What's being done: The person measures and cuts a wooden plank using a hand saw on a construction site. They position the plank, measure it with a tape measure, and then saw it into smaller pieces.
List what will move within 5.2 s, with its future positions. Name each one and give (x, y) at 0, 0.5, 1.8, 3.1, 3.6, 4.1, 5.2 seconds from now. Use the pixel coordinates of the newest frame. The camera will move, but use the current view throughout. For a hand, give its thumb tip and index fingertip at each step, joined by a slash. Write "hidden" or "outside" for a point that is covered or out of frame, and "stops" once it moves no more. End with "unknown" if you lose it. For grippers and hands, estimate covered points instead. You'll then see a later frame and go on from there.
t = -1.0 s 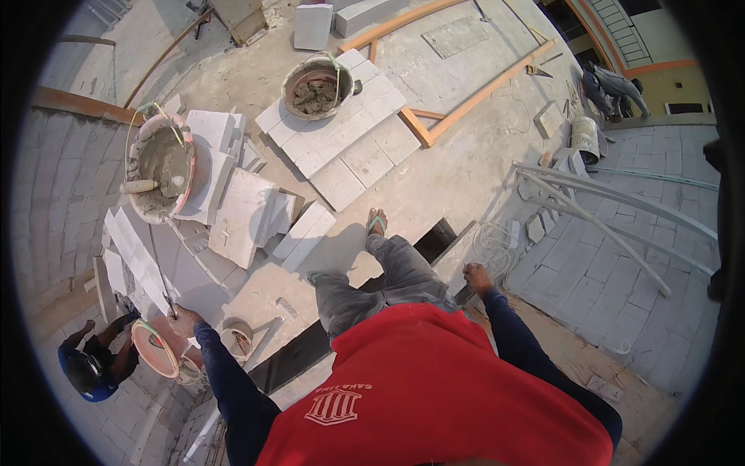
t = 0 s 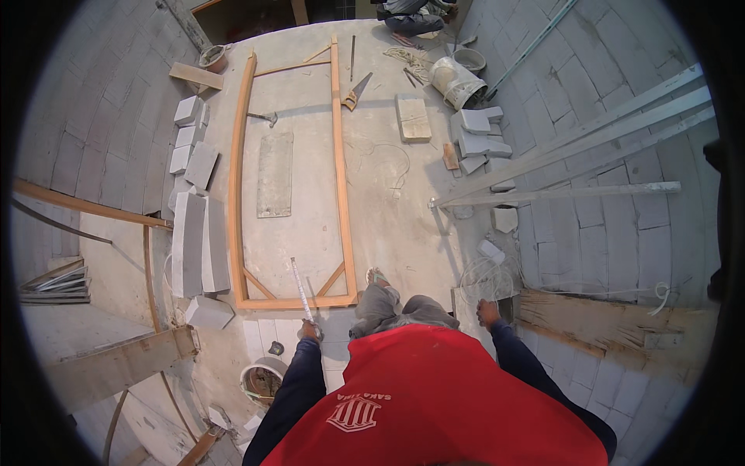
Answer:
tape measure: (311, 330) (318, 202) (252, 38) outside (296, 9) (327, 38) (333, 30)
bunch of nails: hidden hidden (325, 60) hidden (295, 85) (309, 85) (309, 85)
left hand: (305, 316)/(311, 319) (315, 190)/(320, 192) (258, 35)/(258, 38) outside (297, 11)/(295, 10) (330, 43)/(328, 43) (334, 30)/(331, 31)
right hand: (478, 303)/(477, 310) (440, 260)/(442, 262) (333, 58)/(327, 57) (267, 38)/(266, 36) (296, 83)/(295, 85) (327, 53)/(331, 56) (326, 80)/(330, 80)

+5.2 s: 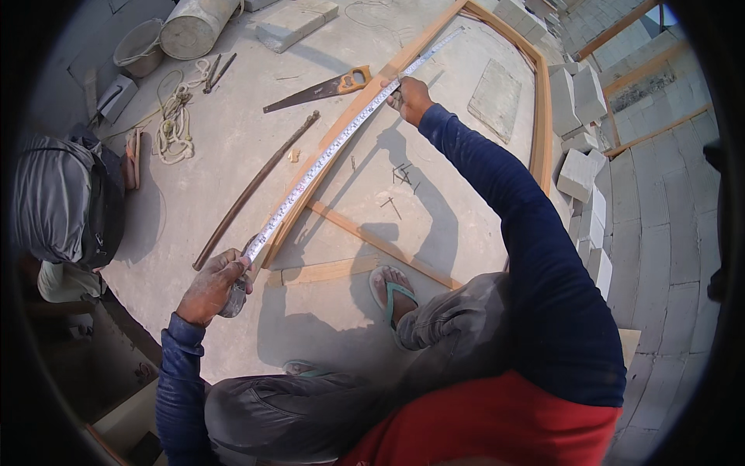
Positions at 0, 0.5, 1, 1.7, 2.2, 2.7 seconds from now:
tape measure: (235, 291) (182, 378) (208, 333) (295, 168) (330, 127) (342, 136)
left hand: (241, 259)/(248, 275) (184, 355)/(190, 363) (210, 321)/(209, 328) (271, 212)/(266, 230) (289, 185)/(288, 204) (326, 159)/(323, 175)
right hand: (402, 79)/(391, 78) (464, 54)/(459, 55) (438, 59)/(441, 58) (441, 30)/(438, 30) stops

